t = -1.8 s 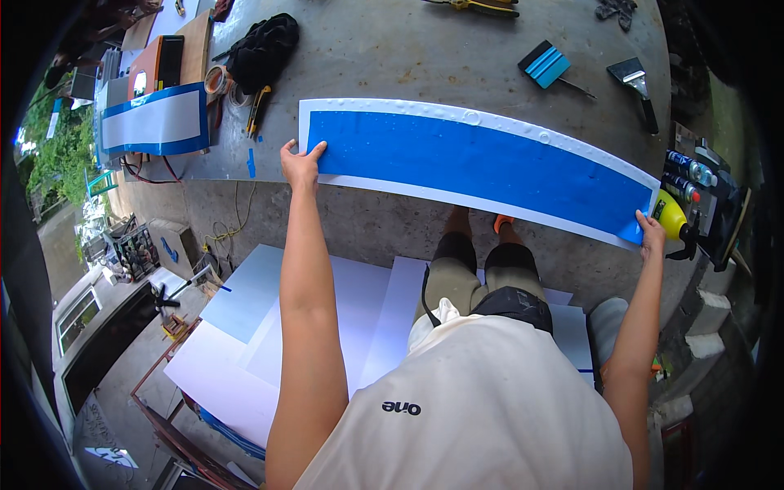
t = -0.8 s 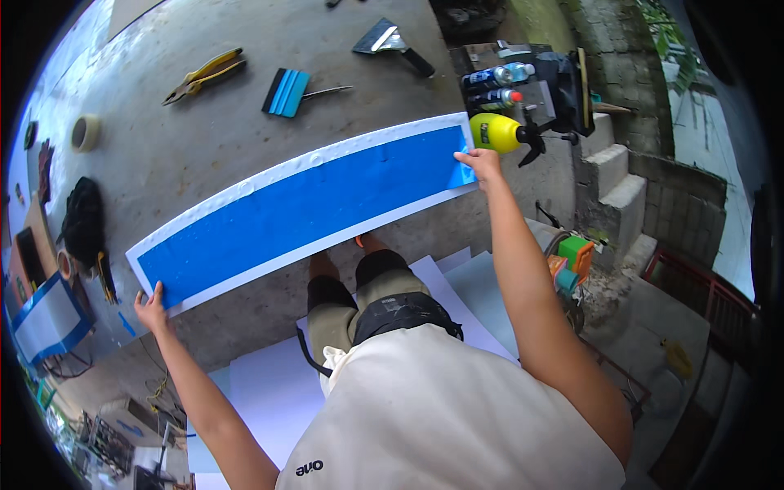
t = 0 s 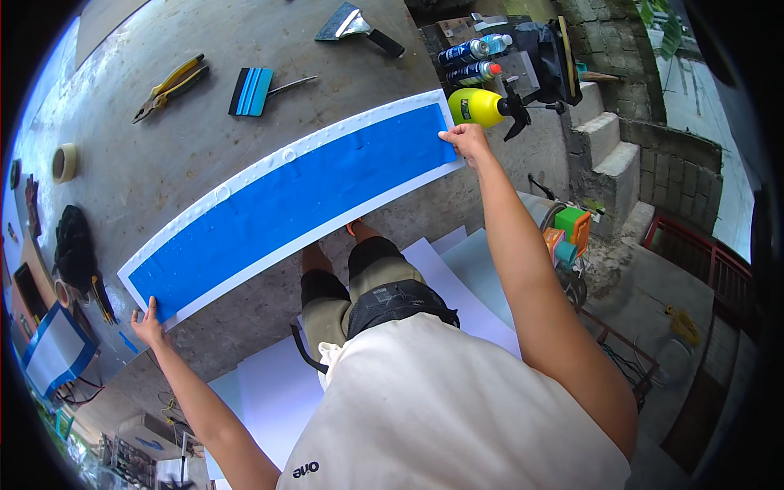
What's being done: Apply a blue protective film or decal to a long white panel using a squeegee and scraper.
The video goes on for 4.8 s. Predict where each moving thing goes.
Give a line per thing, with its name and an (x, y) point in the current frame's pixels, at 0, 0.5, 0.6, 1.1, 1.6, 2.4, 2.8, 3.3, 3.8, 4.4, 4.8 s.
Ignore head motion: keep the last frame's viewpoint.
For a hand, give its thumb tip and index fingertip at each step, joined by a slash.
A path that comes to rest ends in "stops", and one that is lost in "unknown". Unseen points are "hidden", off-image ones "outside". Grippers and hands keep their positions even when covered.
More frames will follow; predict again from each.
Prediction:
long blue film strip: (282, 203) (283, 205) (282, 205) (275, 212) (270, 211) (270, 212) (268, 211) (269, 212) (267, 214) (266, 213) (274, 208)
right hand: (438, 135)/(445, 137) (440, 133)/(445, 135) (440, 133)/(444, 135) (438, 133)/(444, 136) (452, 126)/(455, 129) stops

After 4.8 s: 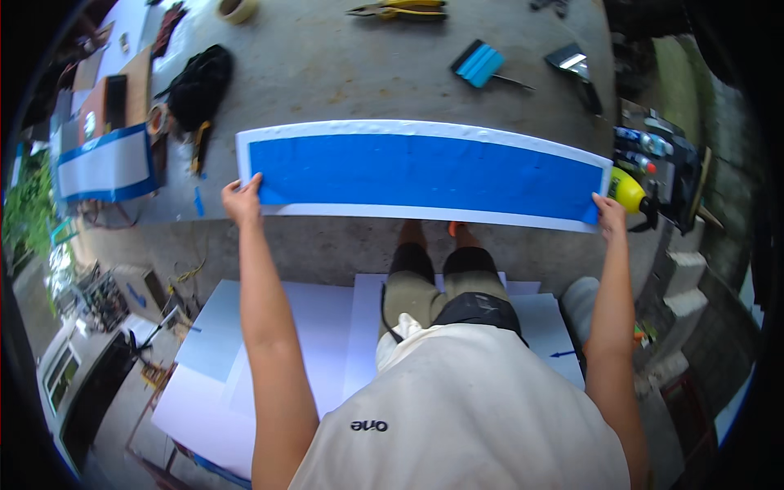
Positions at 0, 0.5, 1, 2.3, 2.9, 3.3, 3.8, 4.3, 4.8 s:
long blue film strip: (424, 171) (433, 171) (442, 170) (419, 171) (422, 173) (418, 173) (415, 175) (417, 175) (432, 175)
left hand: (259, 176)/(239, 181) (244, 177)/(227, 182) (240, 176)/(224, 181) (258, 176)/(238, 177) (256, 177)/(236, 179) (255, 177)/(237, 180) (255, 178)/(237, 181) (254, 177)/(236, 179) (242, 179)/(226, 180)

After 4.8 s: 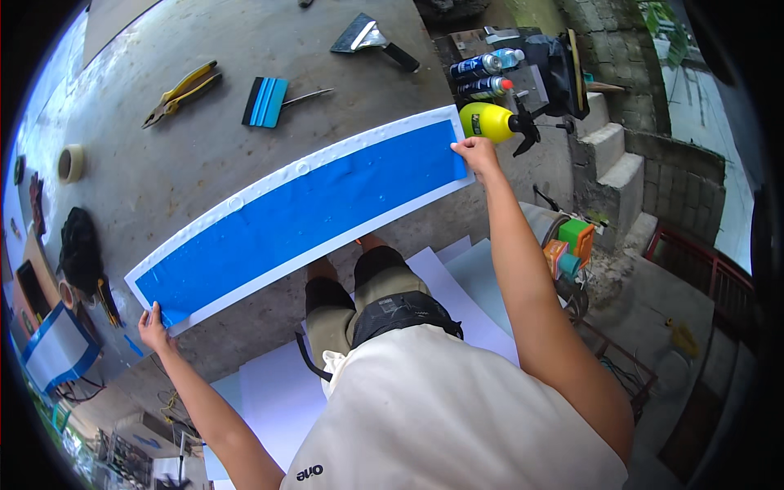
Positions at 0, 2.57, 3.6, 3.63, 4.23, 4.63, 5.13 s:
right hand: (451, 146)/(456, 148) (467, 142)/(471, 142) stops

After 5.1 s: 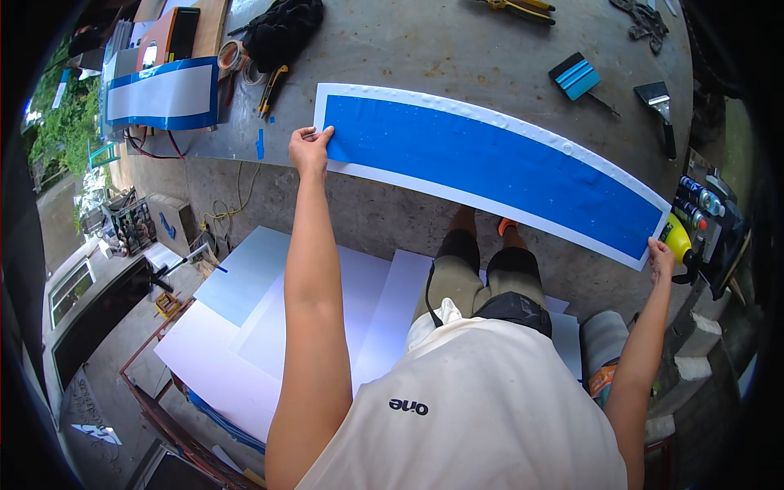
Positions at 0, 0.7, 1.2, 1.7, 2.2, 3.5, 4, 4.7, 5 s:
left hand: (331, 130)/(313, 130) (348, 157)/(336, 139) (327, 169)/(311, 157) (316, 187)/(304, 183) (315, 202)/(307, 197) (350, 203)/(335, 195) (335, 138)/(296, 130) (333, 140)/(303, 130) (323, 138)/(293, 123)
right hand: (649, 237)/(650, 240) (649, 237)/(650, 240) (650, 235)/(651, 239) (655, 256)/(656, 260) (644, 260)/(648, 262) (633, 249)/(640, 249) (631, 238)/(643, 240) stops

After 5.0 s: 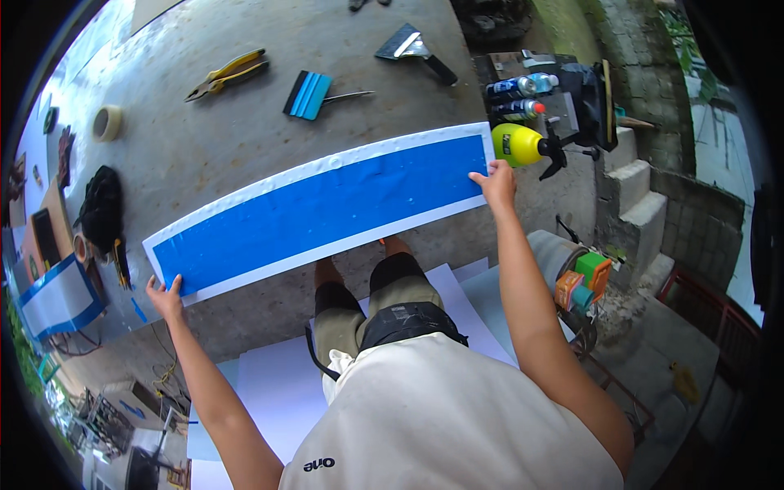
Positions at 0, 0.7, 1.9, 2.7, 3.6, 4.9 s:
right hand: (475, 177)/(494, 167) (480, 163)/(484, 165) (480, 163)/(485, 165) (479, 162)/(484, 165) (482, 163)/(487, 164) (490, 159)/(494, 161)

